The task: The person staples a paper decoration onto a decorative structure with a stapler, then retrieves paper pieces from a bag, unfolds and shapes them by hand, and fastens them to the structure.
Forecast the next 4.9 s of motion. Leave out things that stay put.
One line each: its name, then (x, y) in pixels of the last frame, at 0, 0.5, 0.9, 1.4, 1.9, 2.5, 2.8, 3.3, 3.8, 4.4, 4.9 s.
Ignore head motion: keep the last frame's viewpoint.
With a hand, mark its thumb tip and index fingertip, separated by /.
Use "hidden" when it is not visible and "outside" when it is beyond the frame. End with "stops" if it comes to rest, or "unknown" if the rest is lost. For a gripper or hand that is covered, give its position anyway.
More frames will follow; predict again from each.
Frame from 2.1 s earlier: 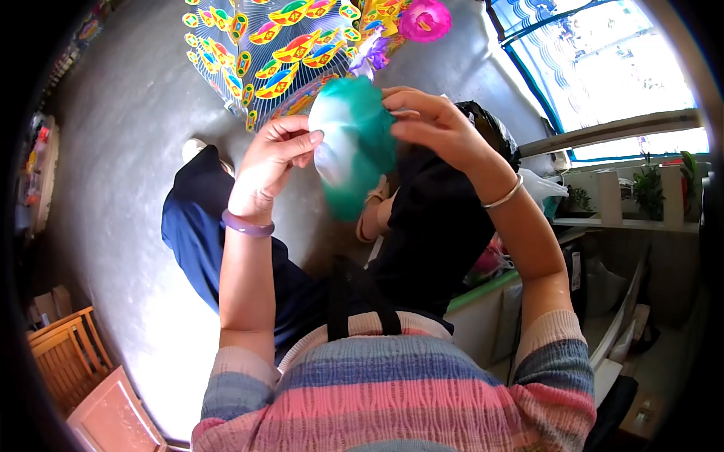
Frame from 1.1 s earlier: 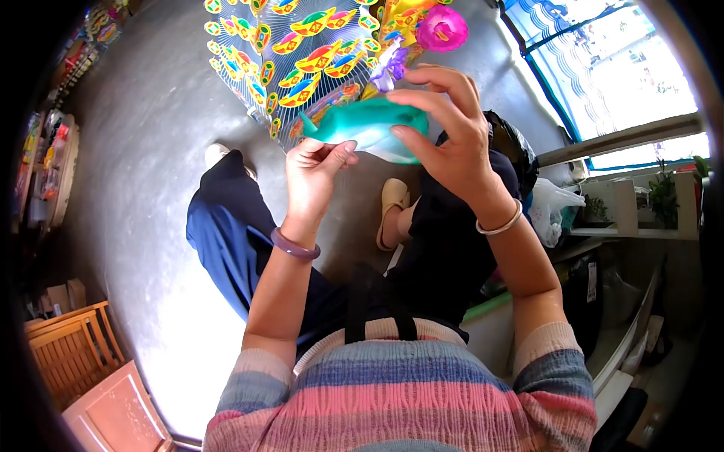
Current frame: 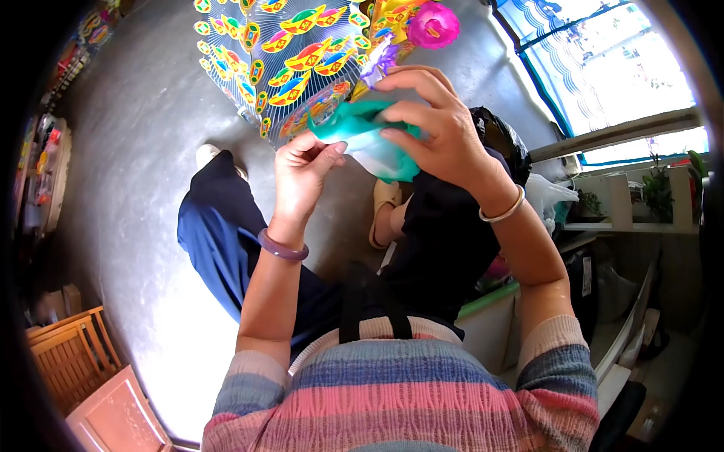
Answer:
teal paper flower: (366, 137) (369, 140) (361, 155) (361, 157) (364, 159) (353, 156) (347, 127) (337, 113) (332, 139) (330, 131) (330, 130)
left hand: (342, 148)/(342, 141) (336, 150)/(338, 143) (328, 155)/(333, 147) (332, 161)/(334, 154) (333, 164)/(336, 156) (328, 160)/(330, 154) (320, 151)/(321, 142) (336, 151)/(337, 152) (327, 151)/(322, 141) (327, 154)/(328, 144) (331, 151)/(333, 148)
right hand: (391, 132)/(388, 117) (398, 150)/(397, 133) (391, 167)/(390, 150) (393, 184)/(395, 162) (397, 179)/(393, 162) (412, 177)/(400, 154) (389, 160)/(386, 142) (390, 137)/(390, 130) (376, 155)/(378, 128) (364, 142)/(369, 125) (375, 132)/(377, 130)

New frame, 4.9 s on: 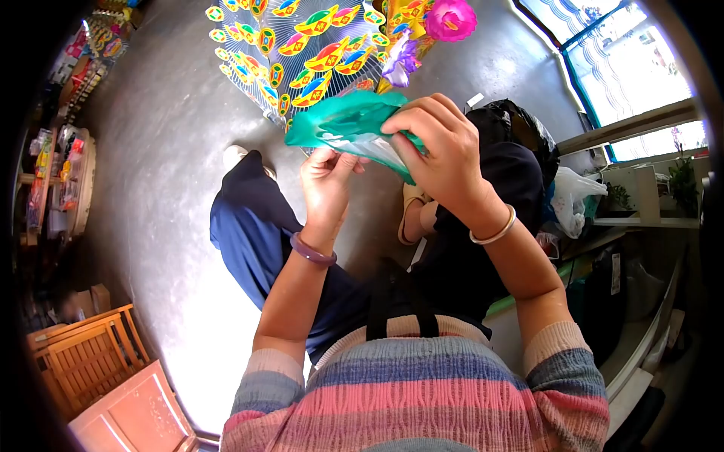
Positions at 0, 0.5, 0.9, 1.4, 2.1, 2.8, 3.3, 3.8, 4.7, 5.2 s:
teal paper flower: (351, 130) (345, 138) (349, 140) (350, 138) (348, 130) (339, 127) (342, 138) (337, 138) (344, 138) (343, 134)
left hand: (354, 151)/(356, 148) (347, 149)/(344, 142) (340, 145)/(337, 142) (338, 149)/(331, 142) (338, 150)/(336, 144) (336, 145)/(337, 146) (332, 147)/(332, 140) stops
right hand: (394, 131)/(396, 129) (395, 150)/(396, 152) (387, 153)/(388, 149) (380, 130)/(387, 108) (387, 129)/(387, 122) (379, 142)/(378, 139) (382, 130)/(372, 120) (381, 152)/(379, 152) (387, 141)/(379, 122) (388, 138)/(378, 128)

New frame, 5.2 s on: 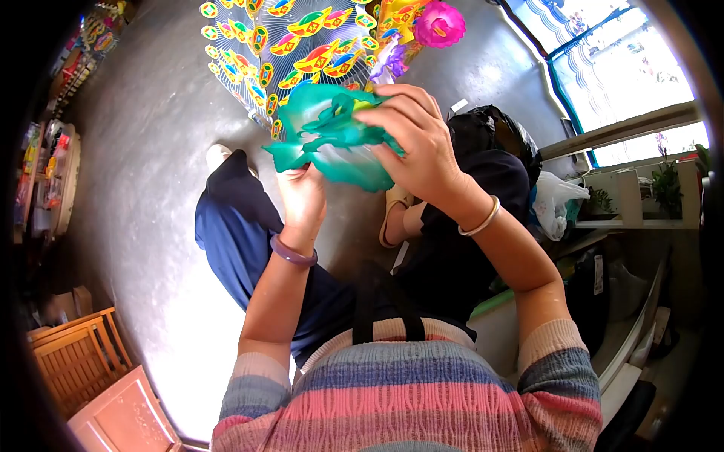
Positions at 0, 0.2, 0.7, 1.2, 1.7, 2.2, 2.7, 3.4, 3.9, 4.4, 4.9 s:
teal paper flower: (334, 134) (331, 137) (327, 135) (335, 142) (342, 148) (367, 156) (371, 173) (374, 176) (391, 168) (312, 148) (349, 180)
left hand: (323, 152)/(316, 138) (324, 151)/(316, 136) (317, 147)/(303, 128) (322, 151)/(315, 132) (329, 157)/(329, 147) (340, 166)/(340, 151) (342, 166)/(347, 164) (359, 174)/(366, 165) (357, 164)/(360, 159) (321, 152)/(328, 141) (320, 170)/(336, 152)
right hand: (378, 139)/(370, 128) (381, 151)/(368, 141) (370, 137)/(364, 127) (365, 137)/(365, 119) (360, 145)/(361, 130) (386, 156)/(379, 136) (395, 165)/(389, 150) (395, 171)/(388, 157) (389, 167)/(384, 147) (407, 121)/(393, 84) (400, 111)/(389, 103)

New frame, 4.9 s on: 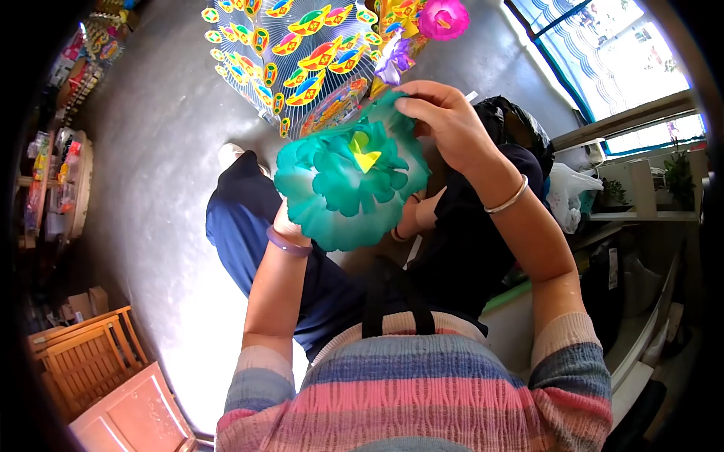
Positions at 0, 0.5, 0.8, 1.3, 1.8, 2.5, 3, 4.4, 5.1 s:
teal paper flower: (352, 173) (346, 181) (358, 191) (357, 190) (358, 179) (332, 152) (337, 153) (368, 155) (363, 129)
left hand: (323, 164)/(339, 146) (349, 168)/(358, 131) (349, 176)/(370, 143) (343, 167)/(372, 144) (384, 206)/(384, 152) (310, 150)/(323, 125) (327, 140)/(341, 107) (353, 160)/(353, 156) (356, 153)/(363, 147)
right hand: (398, 103)/(388, 96) (398, 132)/(368, 113) (379, 143)/(357, 125) (378, 146)/(366, 122) (377, 136)/(371, 117) (399, 143)/(379, 117) (372, 150)/(380, 133) (376, 146)/(367, 129) (384, 134)/(376, 140)

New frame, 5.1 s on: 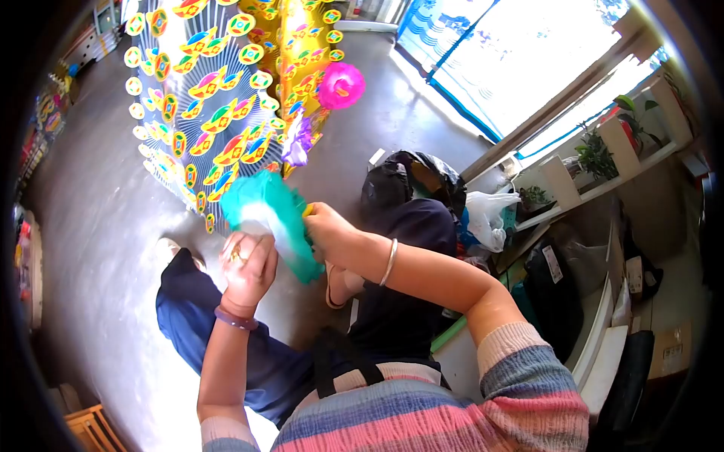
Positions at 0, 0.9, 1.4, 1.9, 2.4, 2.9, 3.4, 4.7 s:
teal paper flower: (271, 221) (237, 243) (242, 248) (251, 239) (292, 231) (308, 200) (268, 196) (258, 203)
left hand: (269, 244)/(272, 238) (212, 243)/(221, 216) (225, 246)/(231, 220) (239, 245)/(243, 224) (275, 245)/(274, 233) (267, 247)/(266, 244) (211, 227)/(204, 222) (224, 227)/(220, 222)
right hand: (290, 222)/(284, 228) (296, 219)/(290, 187) (291, 225)/(275, 203) (300, 212)/(293, 196) (290, 244)/(285, 223) (295, 214)/(295, 207) (252, 205)/(254, 200) (240, 207)/(241, 202)

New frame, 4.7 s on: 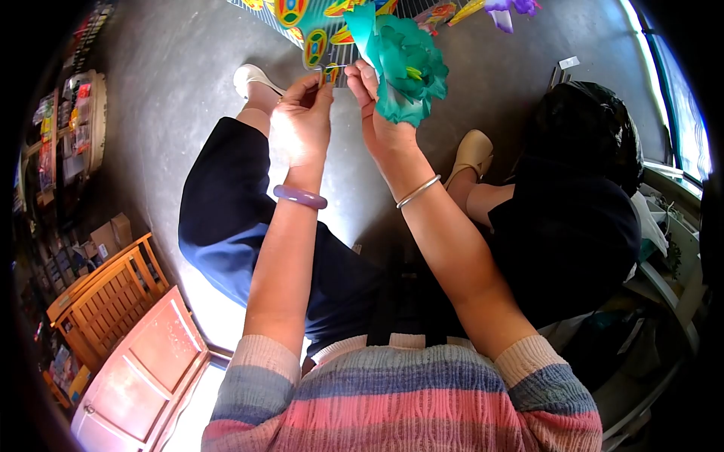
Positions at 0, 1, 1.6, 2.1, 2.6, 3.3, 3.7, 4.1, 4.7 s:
teal paper flower: (400, 66) (456, 87) (447, 88) (432, 82) (441, 83) (447, 94) (448, 103) (454, 105) (456, 98)
left hand: (327, 86)/(321, 76) (392, 93)/(393, 85) (390, 95)/(392, 83) (385, 95)/(386, 89) (388, 100)/(393, 91) (390, 97)/(392, 88) (385, 94)/(384, 90) (386, 91)/(381, 87) (388, 91)/(388, 88)
right hand: (363, 68)/(368, 57) (414, 90)/(434, 69) (443, 89)/(441, 77) (410, 87)/(421, 76) (432, 83)/(435, 74) (390, 101)/(400, 93) (407, 96)/(422, 87) (413, 101)/(426, 89) (414, 101)/(428, 88)

